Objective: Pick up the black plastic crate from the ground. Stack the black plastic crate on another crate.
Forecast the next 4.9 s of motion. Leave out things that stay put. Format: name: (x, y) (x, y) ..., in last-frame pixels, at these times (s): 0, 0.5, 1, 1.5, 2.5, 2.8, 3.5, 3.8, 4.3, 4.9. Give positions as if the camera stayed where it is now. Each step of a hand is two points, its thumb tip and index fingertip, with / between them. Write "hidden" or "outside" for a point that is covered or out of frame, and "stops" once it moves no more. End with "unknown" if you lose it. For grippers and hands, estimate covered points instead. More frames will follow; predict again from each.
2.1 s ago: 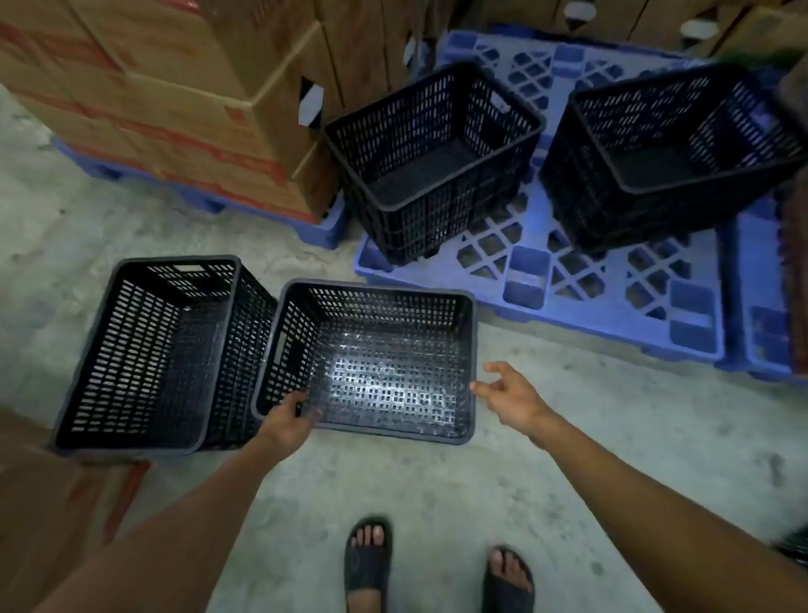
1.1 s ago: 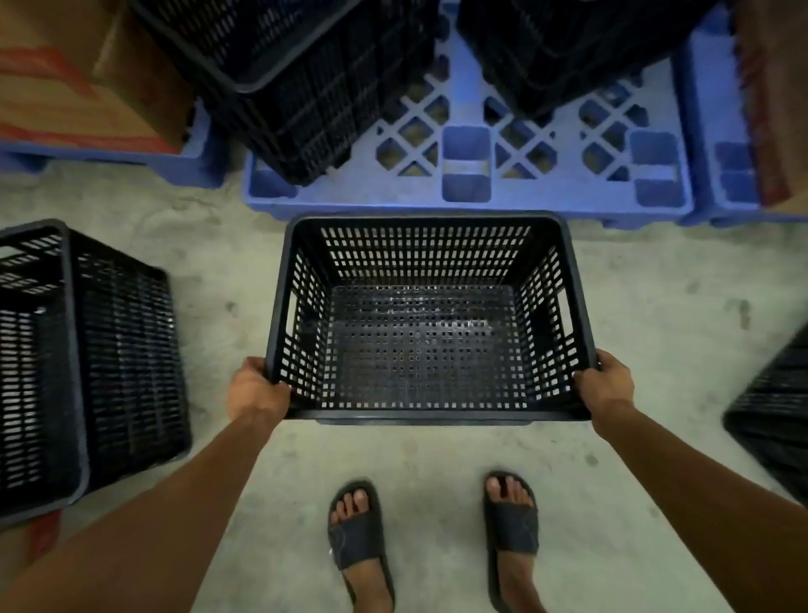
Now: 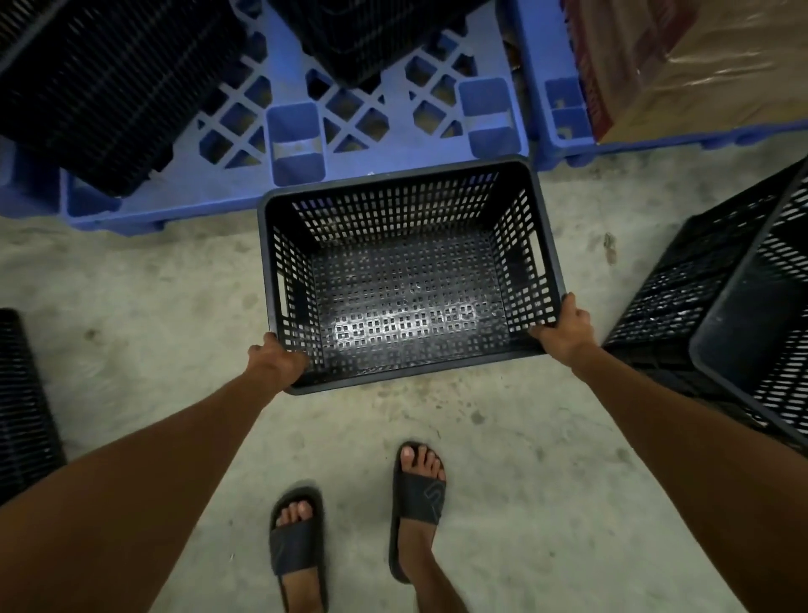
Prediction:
black plastic crate: (410, 278) (403, 250) stops
black plastic crate: (739, 310) (739, 310) (739, 310) (729, 303) outside outside (489, 220) (423, 237) (425, 230) (429, 228)
left hand: (307, 355)/(282, 341) (443, 405)/(421, 377) (755, 355)/(711, 327) (702, 336)/(689, 308) outside outside (216, 321)/(173, 291) (225, 394)/(197, 384) (264, 383)/(156, 304) (265, 375)/(147, 293)
right hand: (531, 329)/(564, 299) (652, 402)/(696, 365) outside outside/(800, 446) outside outside outside (645, 171)/(644, 97) (648, 198)/(693, 120) (655, 230)/(701, 127)

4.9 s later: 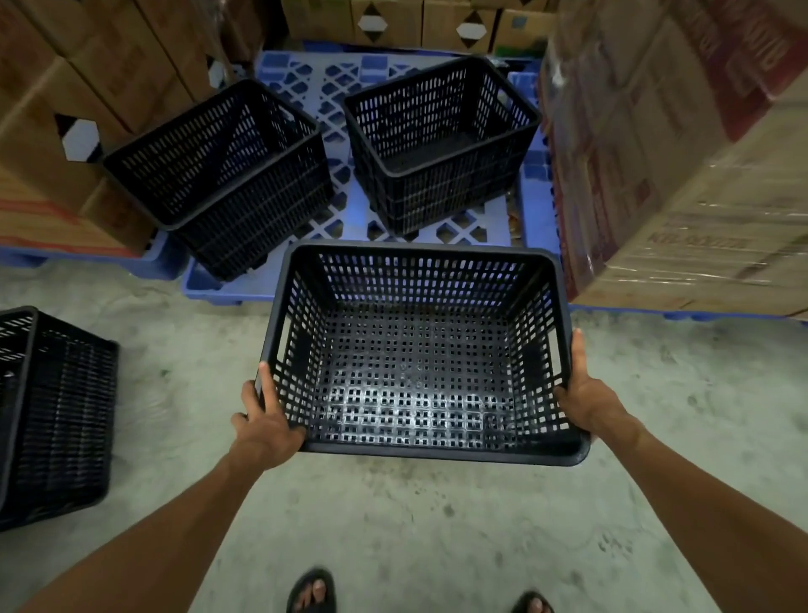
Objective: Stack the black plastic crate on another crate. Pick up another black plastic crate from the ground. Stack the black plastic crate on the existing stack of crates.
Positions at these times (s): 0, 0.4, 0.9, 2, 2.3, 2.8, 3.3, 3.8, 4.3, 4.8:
black plastic crate: (420, 354) (418, 358) (388, 418) hidden hidden hidden hidden hidden hidden hidden
black plastic crate: (50, 415) (50, 415) (50, 415) (50, 415) (50, 415) (52, 430) (50, 430) outside outside (165, 185)
left hand: (303, 427)/(255, 365) (307, 426)/(259, 362) (299, 418)/(265, 372) outside outside outside outside outside outside outside
right hand: (552, 383)/(578, 330) (547, 384)/(575, 326) (493, 392)/(517, 329) outside outside (32, 355)/(18, 313) (42, 325)/(52, 303) outside outside (521, 184)/(507, 116)

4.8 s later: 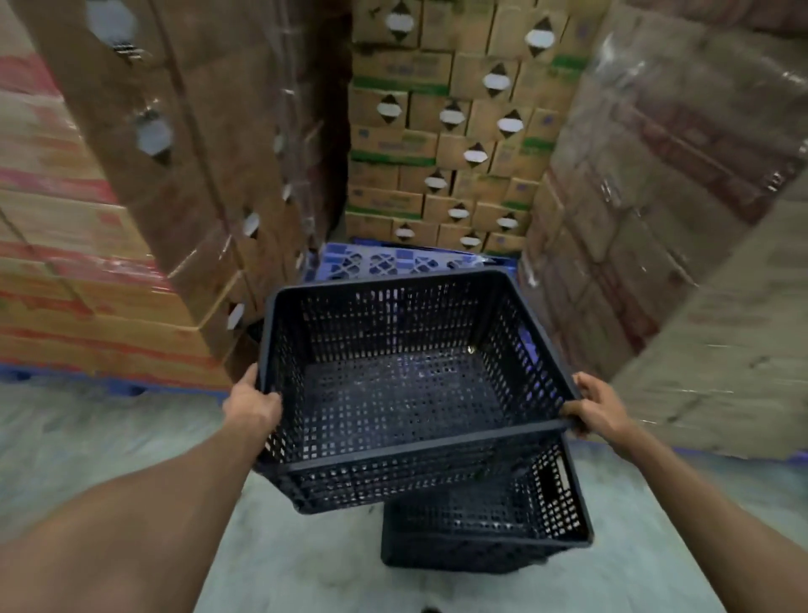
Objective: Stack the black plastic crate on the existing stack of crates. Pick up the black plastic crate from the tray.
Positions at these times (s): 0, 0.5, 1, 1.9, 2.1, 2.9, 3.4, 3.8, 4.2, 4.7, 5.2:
black plastic crate: (407, 386) (480, 446) (483, 441) (484, 441) (487, 444) (490, 443) (509, 443) stops
black plastic crate: (250, 344) (250, 344) (250, 344) (250, 344) (250, 344) (250, 344) (250, 344) (250, 344) (250, 344) (250, 344) (307, 306)
left hand: (270, 391)/(256, 367) (391, 449)/(383, 414) (404, 449)/(399, 409) (407, 438)/(397, 392) (419, 442)/(400, 394) (409, 453)/(397, 395) (398, 423)/(376, 413) (261, 394)/(252, 397) (228, 340)/(228, 352) (263, 323)/(257, 330) (282, 355)/(272, 354)
right hand: (570, 415)/(567, 401) (646, 486)/(645, 471) (642, 484)/(643, 474) (638, 495)/(635, 490) (642, 493)/(644, 490) (623, 497)/(619, 436) (536, 450)/(544, 420) (377, 373)/(388, 353) (321, 318)/(335, 307) (334, 305)/(347, 300) (367, 328)/(377, 305)

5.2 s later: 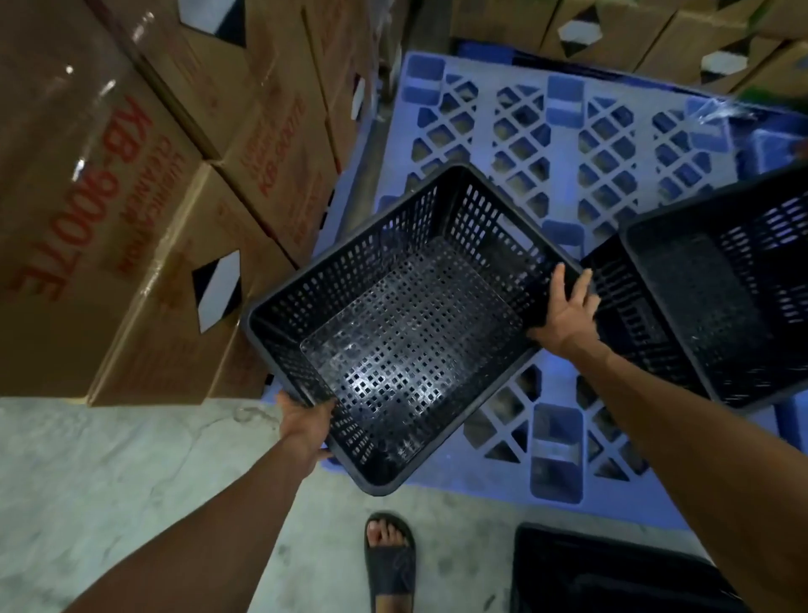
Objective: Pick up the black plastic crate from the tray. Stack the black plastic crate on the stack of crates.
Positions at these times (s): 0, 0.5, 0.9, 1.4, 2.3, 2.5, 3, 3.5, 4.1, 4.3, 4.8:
black plastic crate: (410, 329) (410, 342) (412, 346) hidden hidden hidden hidden hidden hidden hidden hidden
left hand: (335, 405)/(312, 397) (315, 436)/(303, 393) (204, 471)/(194, 409) unknown
right hand: (531, 330)/(563, 269) (557, 321)/(594, 288) (737, 380)/(771, 340) unknown

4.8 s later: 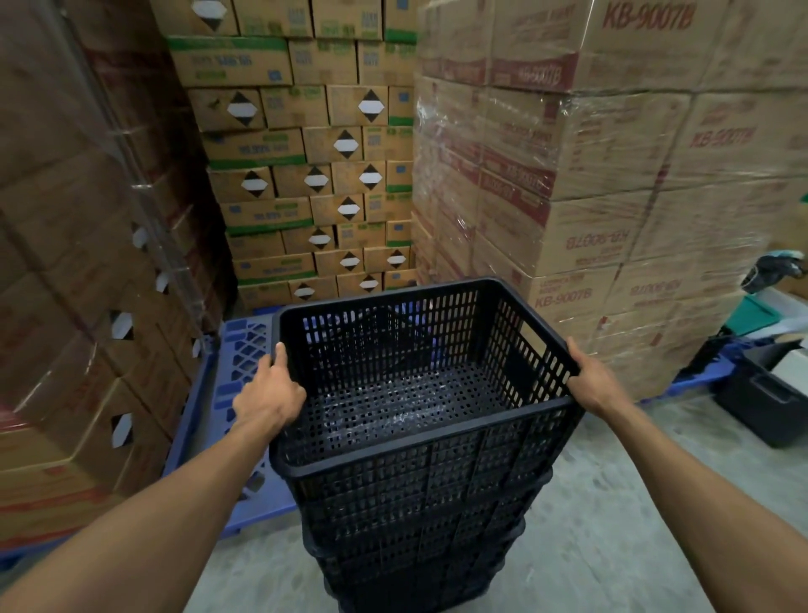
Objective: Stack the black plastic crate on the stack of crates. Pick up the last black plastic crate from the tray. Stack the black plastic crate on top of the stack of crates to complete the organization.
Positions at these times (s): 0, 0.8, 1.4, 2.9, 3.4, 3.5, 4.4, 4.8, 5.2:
black plastic crate: (419, 398) (453, 383) stops
black plastic crate: (372, 344) (372, 344) (372, 344) (357, 350) (347, 358) (338, 359) (229, 243) (213, 158) (238, 125)
left hand: (290, 383)/(277, 341) (195, 338)/(195, 352) (154, 331)/(161, 346) (333, 370)/(319, 376) (316, 383)/(319, 381) (303, 378)/(306, 377) (144, 226)/(148, 233) (65, 100)/(75, 112) (47, 30)/(53, 37)
right hand: (571, 379)/(566, 336) (337, 286)/(352, 278) (221, 264)/(246, 268) (379, 371)/(398, 367) (375, 376)/(382, 379) (371, 375)/(380, 376) (284, 215)/(308, 220) (239, 76)/(286, 83) outside/(331, 8)

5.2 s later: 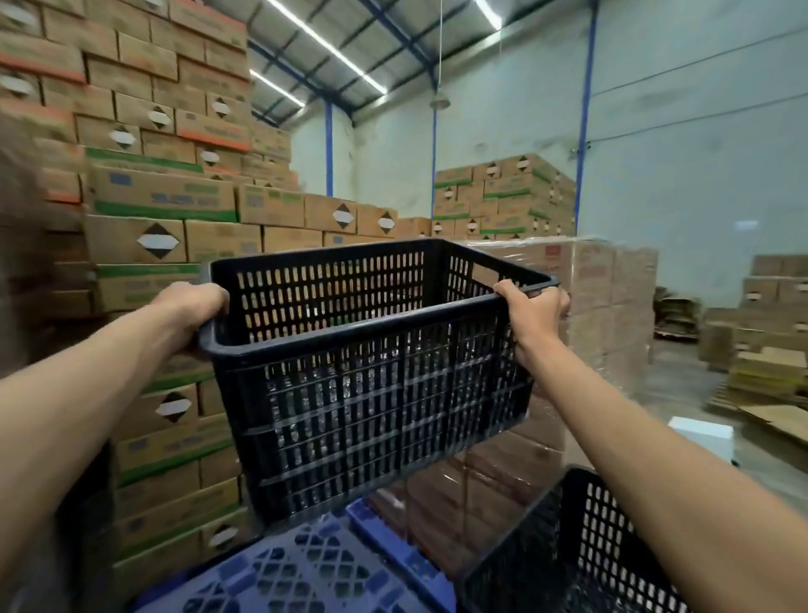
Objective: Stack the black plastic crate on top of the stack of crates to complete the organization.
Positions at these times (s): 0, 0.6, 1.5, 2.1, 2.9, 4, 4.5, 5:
black plastic crate: (385, 373) (611, 447) (761, 547) (750, 536) (787, 541) (774, 526) stops
left hand: (224, 309)/(224, 315) (451, 373)/(455, 377) (629, 506)/(621, 547) (662, 534)/(618, 553) outside/(784, 524) outside/(766, 501) outside/(768, 505) (765, 488)/(643, 479)
right hand: (495, 282)/(529, 291) (708, 339)/(718, 350) outside (792, 428)/(787, 438) (807, 503)/(776, 445) (806, 486)/(776, 434) (806, 472)/(766, 430) (774, 408)/(724, 400)

